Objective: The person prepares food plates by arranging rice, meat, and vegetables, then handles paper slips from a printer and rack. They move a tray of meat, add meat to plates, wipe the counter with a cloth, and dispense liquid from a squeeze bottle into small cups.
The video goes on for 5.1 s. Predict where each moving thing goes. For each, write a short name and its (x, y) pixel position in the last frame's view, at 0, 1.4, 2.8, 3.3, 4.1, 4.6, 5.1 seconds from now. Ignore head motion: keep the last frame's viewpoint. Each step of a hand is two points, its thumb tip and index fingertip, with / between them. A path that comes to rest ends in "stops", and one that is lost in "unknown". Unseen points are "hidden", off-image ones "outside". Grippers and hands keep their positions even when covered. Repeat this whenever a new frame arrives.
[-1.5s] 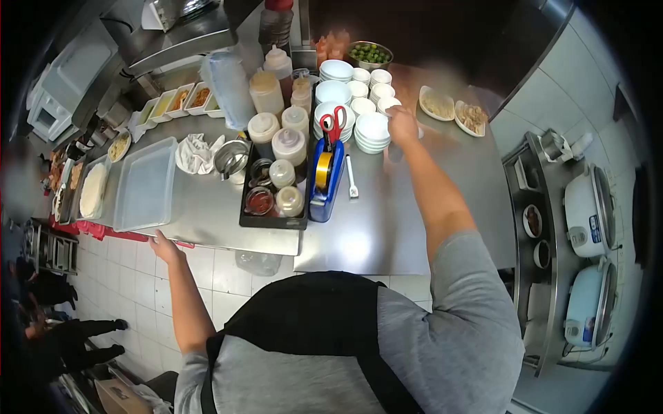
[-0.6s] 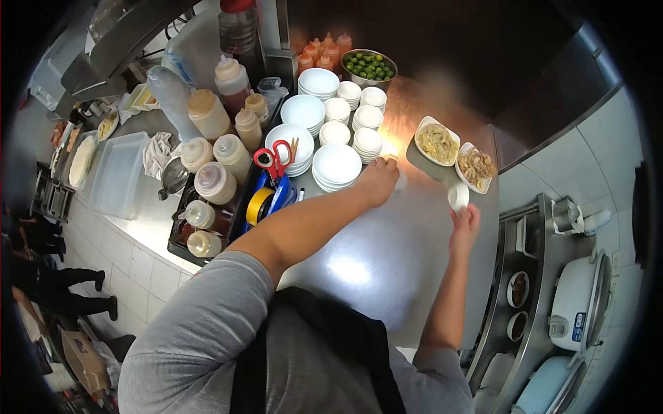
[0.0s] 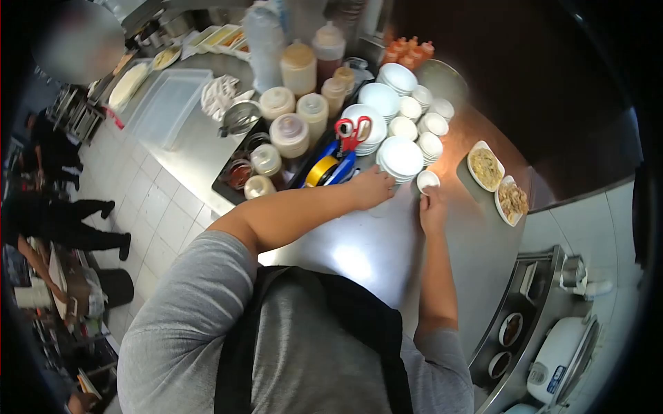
small squeeze bottle with cream cap: (259, 188) (493, 241) (446, 201) (451, 193) stops
left hand: (382, 200)/(390, 196) (206, 166)/(197, 144) (212, 165)/(200, 144) stops
right hand: (426, 195)/(429, 189) (493, 260)/(488, 241) (436, 215)/(455, 202) (454, 193)/(453, 187) (457, 190)/(457, 188) (455, 190)/(455, 188) (455, 195)/(455, 191)

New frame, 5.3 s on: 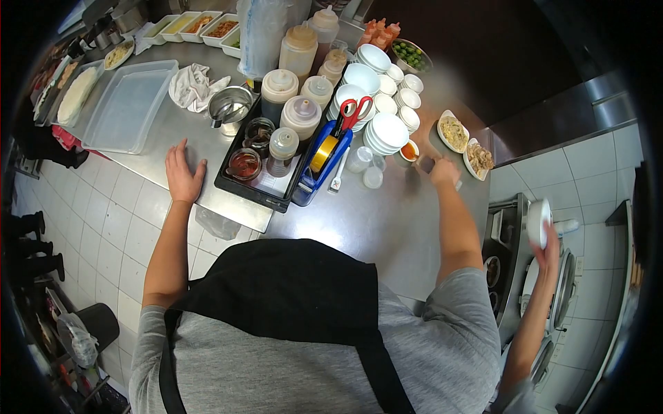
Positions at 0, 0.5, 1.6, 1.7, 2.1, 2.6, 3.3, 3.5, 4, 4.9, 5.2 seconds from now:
small squeeze bottle with cream cap: (432, 166) (410, 173) (212, 141) stops
left hand: (201, 161)/(184, 139) (197, 161)/(179, 141) (225, 161)/(205, 133) (221, 168)/(200, 130) (172, 155)/(161, 126) (165, 154)/(158, 130) (162, 156)/(157, 128) (162, 156)/(156, 128) (166, 157)/(160, 129) (170, 156)/(158, 134) (192, 162)/(176, 142)
right hand: (436, 171)/(436, 160) (406, 175)/(413, 156) (352, 148)/(355, 142) (365, 144)/(370, 141) (195, 56)/(192, 61) (231, 38)/(235, 39) (249, 32)/(253, 23) (245, 27)/(246, 24) (256, 16)/(258, 16) (436, 121)/(440, 118) (420, 147)/(422, 149)

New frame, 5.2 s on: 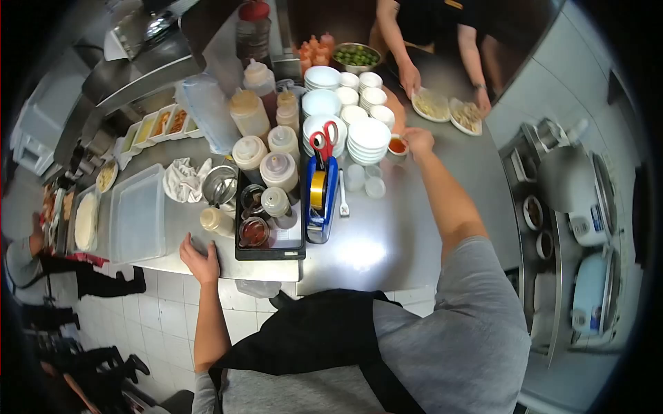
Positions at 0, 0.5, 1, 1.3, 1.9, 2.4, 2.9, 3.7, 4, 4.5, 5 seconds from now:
white paper order slip: hidden hidden hidden hidden hidden (188, 250) (191, 250) (198, 243) (167, 254) hidden hidden
left hand: (210, 245)/(189, 235) (207, 247)/(184, 241) (206, 247)/(184, 242) (115, 190)/(111, 190) unknown
right hand: (404, 136)/(408, 137) (397, 124)/(400, 122) (397, 125)/(399, 125) (412, 131)/(416, 130) (340, 251)/(342, 250) (197, 266)/(192, 259) (205, 267)/(200, 259) (216, 262)/(208, 255) (184, 279)/(169, 269) unknown

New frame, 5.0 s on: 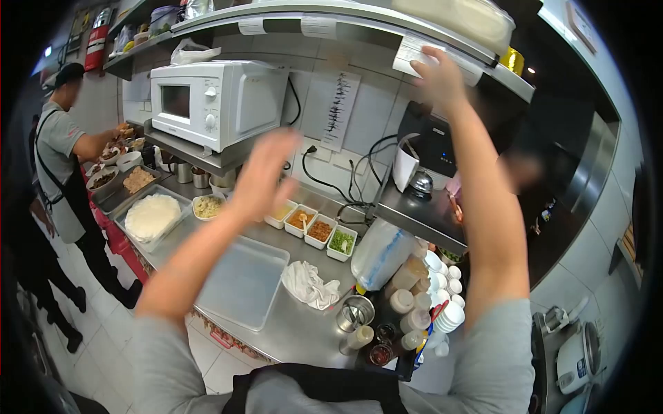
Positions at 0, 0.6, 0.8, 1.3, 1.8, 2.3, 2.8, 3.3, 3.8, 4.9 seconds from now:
white paper order slip: (318, 26) (386, 40) (379, 38) (379, 38) (379, 38) (379, 38) (379, 38) (379, 38) hidden hidden
white paper order slip: (252, 26) (252, 26) (252, 26) (331, 30) (341, 29) (341, 29) (341, 29) (341, 29) hidden hidden
white paper order slip: hidden hidden hidden hidden (454, 112) (379, 224) (275, 42) (296, 35) hidden hidden
white paper order slip: hidden hidden hidden hidden hidden (343, 140) (143, 230) (87, 233) (97, 252) hidden
white paper order slip: hidden hidden hidden hidden hidden (325, 105) (145, 194) (94, 213) (110, 238) hidden
left hand: (290, 174)/(299, 140) (368, 50)/(376, 26) (289, 31)/(277, 10) (323, 45)/(333, 18) (386, 79)/(382, 72) (328, 147)/(361, 144) (145, 247)/(148, 211) (94, 253)/(96, 223) (100, 266)/(90, 223) unknown
right hand: (422, 65)/(428, 50) (485, 111)/(485, 105) (488, 116)/(487, 110) (457, 115)/(461, 108) (461, 112)/(461, 94) (420, 228)/(389, 218) (310, 55)/(302, 53) (302, 36)/(304, 25) (110, 207)/(111, 176) unknown

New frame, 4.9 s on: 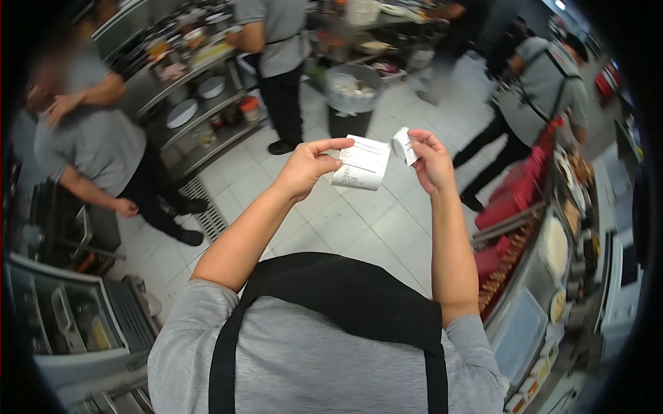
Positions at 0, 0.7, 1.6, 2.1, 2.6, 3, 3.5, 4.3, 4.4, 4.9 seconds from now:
white paper order slip: (360, 164) (156, 83) (145, 29) hidden hidden hidden hidden hidden hidden hidden
white paper order slip: (405, 146) (215, 76) (280, 30) (365, 50) (436, 78) (449, 62) (464, 46) outside outside outside
left hand: (341, 166)/(350, 145) (165, 107)/(158, 87) (191, 37)/(187, 36) (355, 57)/(360, 58) (432, 86)/(434, 87) (441, 65)/(441, 65) (456, 51)/(455, 51) (390, 5)/(386, 6) (388, 5)/(384, 6) (381, 8)/(378, 9)
right hand: (414, 142)/(411, 131) (232, 80)/(224, 69) (288, 31)/(275, 28) (398, 43)/(400, 41) (439, 95)/(440, 95) (454, 73)/(456, 73) (469, 53)/(466, 49) outside outside outside

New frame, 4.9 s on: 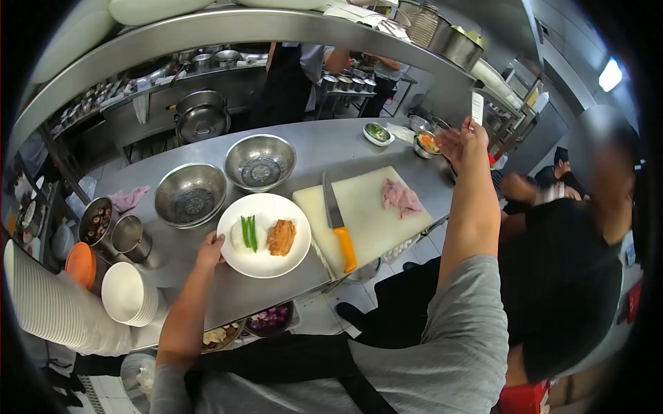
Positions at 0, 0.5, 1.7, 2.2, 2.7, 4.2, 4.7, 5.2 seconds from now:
white plate with rice, meat and green beans: (263, 235) (248, 258) hidden hidden hidden hidden hidden hidden
left hand: (223, 237)/(223, 233) (236, 292)/(224, 283) unknown
right hand: (472, 119)/(473, 117) (459, 128)/(442, 119) unknown

